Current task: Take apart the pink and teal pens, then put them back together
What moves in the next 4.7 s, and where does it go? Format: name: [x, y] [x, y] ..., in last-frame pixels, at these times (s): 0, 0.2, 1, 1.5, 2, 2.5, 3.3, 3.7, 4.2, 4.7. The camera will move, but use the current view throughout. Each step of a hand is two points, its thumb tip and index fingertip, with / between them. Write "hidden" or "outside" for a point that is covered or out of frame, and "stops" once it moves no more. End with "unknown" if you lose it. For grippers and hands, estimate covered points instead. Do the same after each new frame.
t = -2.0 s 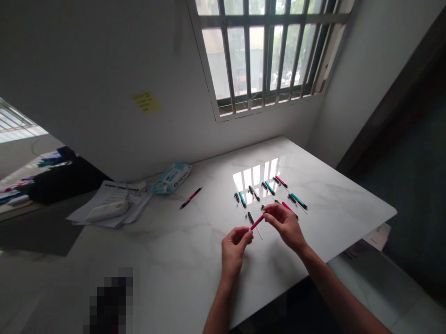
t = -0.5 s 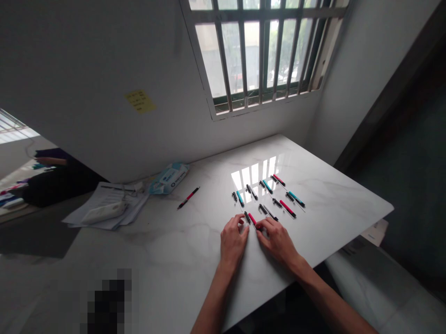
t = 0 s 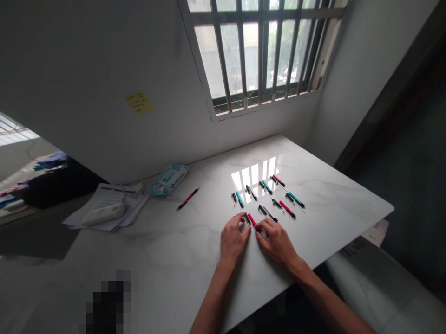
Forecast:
pink pen with black grip: [188, 199] [188, 199] [198, 202] [223, 211] [227, 212] [226, 212] [215, 216] [191, 211] [203, 211] [209, 209]
black pen cap with clip: [196, 191] [196, 191] [205, 197] [228, 208] [232, 209] [231, 209] [217, 207] [188, 204] [210, 200] [210, 200]
left hand: [247, 226]/[248, 214] [231, 217]/[229, 206] [203, 201]/[205, 199] [227, 213]/[229, 210] [230, 213]/[233, 212] [229, 213]/[232, 212] [215, 207]/[222, 210] [194, 207]/[194, 203] [209, 207]/[210, 209] [213, 207]/[213, 211]
right hand: [259, 232]/[255, 231] [262, 231]/[257, 232] [256, 236]/[253, 235] [225, 202]/[240, 213] [230, 202]/[242, 211] [231, 204]/[240, 213] [223, 195]/[225, 192] [217, 207]/[210, 209] [200, 205]/[218, 209] [209, 206]/[210, 205]

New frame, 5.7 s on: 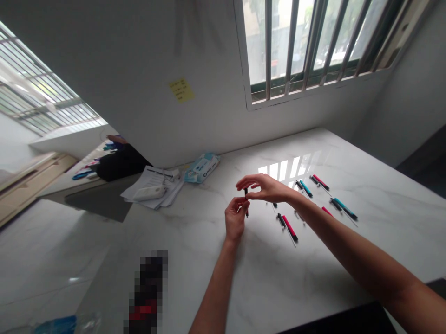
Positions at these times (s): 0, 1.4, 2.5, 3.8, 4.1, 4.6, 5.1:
pink pen with black grip: [246, 205] [236, 206] [240, 204] [238, 203] [238, 207] [241, 205] [235, 204]
black pen cap with clip: [246, 191] [252, 203] [248, 201] stops
thin pen ink refill: hidden [231, 190] [238, 189] [252, 202] [252, 207] [253, 211] [254, 214]
left hand: [250, 201]/[247, 203] [236, 197]/[236, 197] [244, 199]/[243, 200] [244, 203]/[244, 202] [244, 205]/[244, 205] [244, 203]/[246, 202] [229, 192]/[233, 187]
right hand: [244, 197]/[237, 189] [251, 203]/[247, 191] [238, 192]/[238, 192] [256, 194]/[254, 195] [258, 199]/[255, 200] [254, 200]/[252, 200] [239, 212]/[236, 205]

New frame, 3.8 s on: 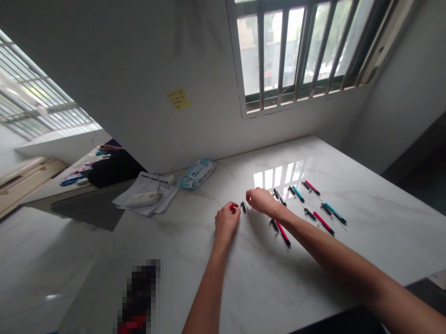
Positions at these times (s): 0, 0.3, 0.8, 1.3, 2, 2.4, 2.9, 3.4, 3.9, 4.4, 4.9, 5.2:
pink pen with black grip: [233, 210] [233, 213] [236, 211] [230, 210] [237, 196] [239, 195] [248, 199] [249, 203] [249, 206] [250, 210] stops
thin pen ink refill: [247, 208] [247, 213] [248, 217] stops
left hand: [239, 209]/[239, 208] [239, 211]/[239, 211] [239, 209]/[241, 208] [224, 198]/[228, 193] [236, 202]/[233, 200] [239, 203]/[236, 199] [236, 207]/[235, 207] [241, 215]/[244, 213] [241, 215]/[243, 211] stops
right hand: [251, 200]/[249, 201] [253, 205]/[250, 206] [249, 206]/[247, 206] [234, 218]/[231, 211] [241, 190]/[239, 184] [241, 186]/[240, 183] [250, 199]/[246, 199] [249, 201]/[246, 201] [251, 205]/[248, 205] [252, 208]/[248, 210] [252, 211]/[248, 213] [252, 207]/[248, 207]

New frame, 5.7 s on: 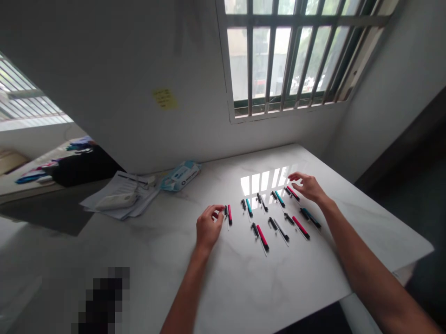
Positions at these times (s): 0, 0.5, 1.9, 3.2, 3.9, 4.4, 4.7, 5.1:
black pen cap with clip: [288, 192] [288, 192] [245, 208] [248, 210] stops
left hand: [221, 213]/[225, 209] [244, 205]/[249, 203] [250, 206]/[248, 205] [254, 208]/[252, 207] [255, 209]/[254, 208] stops
right hand: [293, 184]/[288, 180] [297, 195]/[283, 182] [283, 184]/[279, 184] [263, 198]/[263, 194] [258, 209]/[258, 204] [259, 207]/[259, 208] stops

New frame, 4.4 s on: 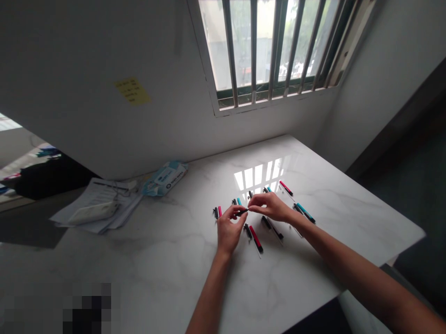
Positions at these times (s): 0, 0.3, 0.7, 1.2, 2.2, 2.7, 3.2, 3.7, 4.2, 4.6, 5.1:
pink pen barrel with black grip: [286, 188] [286, 188] [286, 188] [286, 188] [288, 181] [247, 210] stops
black pen cap with clip: [241, 212] [241, 213] [242, 213] [237, 205] [237, 203] [239, 203] [240, 205] [242, 205] [248, 208] [250, 209] [245, 206]
right hand: [249, 209]/[250, 210] [249, 210]/[250, 211] [249, 210]/[251, 212] [247, 210]/[250, 217] [287, 179]/[284, 177] [245, 215]/[247, 211] [281, 188]/[281, 183] [270, 186]/[269, 185] [254, 208]/[251, 205] [253, 212]/[252, 209] [283, 190]/[287, 186]

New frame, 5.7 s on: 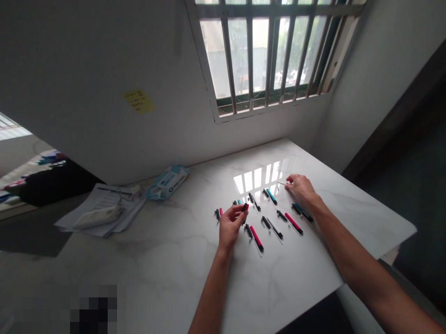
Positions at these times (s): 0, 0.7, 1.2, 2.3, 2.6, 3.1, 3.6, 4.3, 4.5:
black pen cap with clip: [245, 206] [247, 209] [247, 209] [242, 208] [241, 206] [244, 206] [248, 207] [251, 207] [257, 194]
thin pen ink refill: [286, 186] [259, 187] [254, 202] [242, 201] [247, 195] [256, 198] stops
right hand: [286, 185]/[286, 183] [256, 193]/[256, 192] [254, 205]/[248, 198] [275, 193]/[273, 194] [277, 189]/[274, 188] [267, 186]/[265, 184] [261, 192]/[260, 185] [252, 213]/[251, 207] [259, 194]/[257, 191]

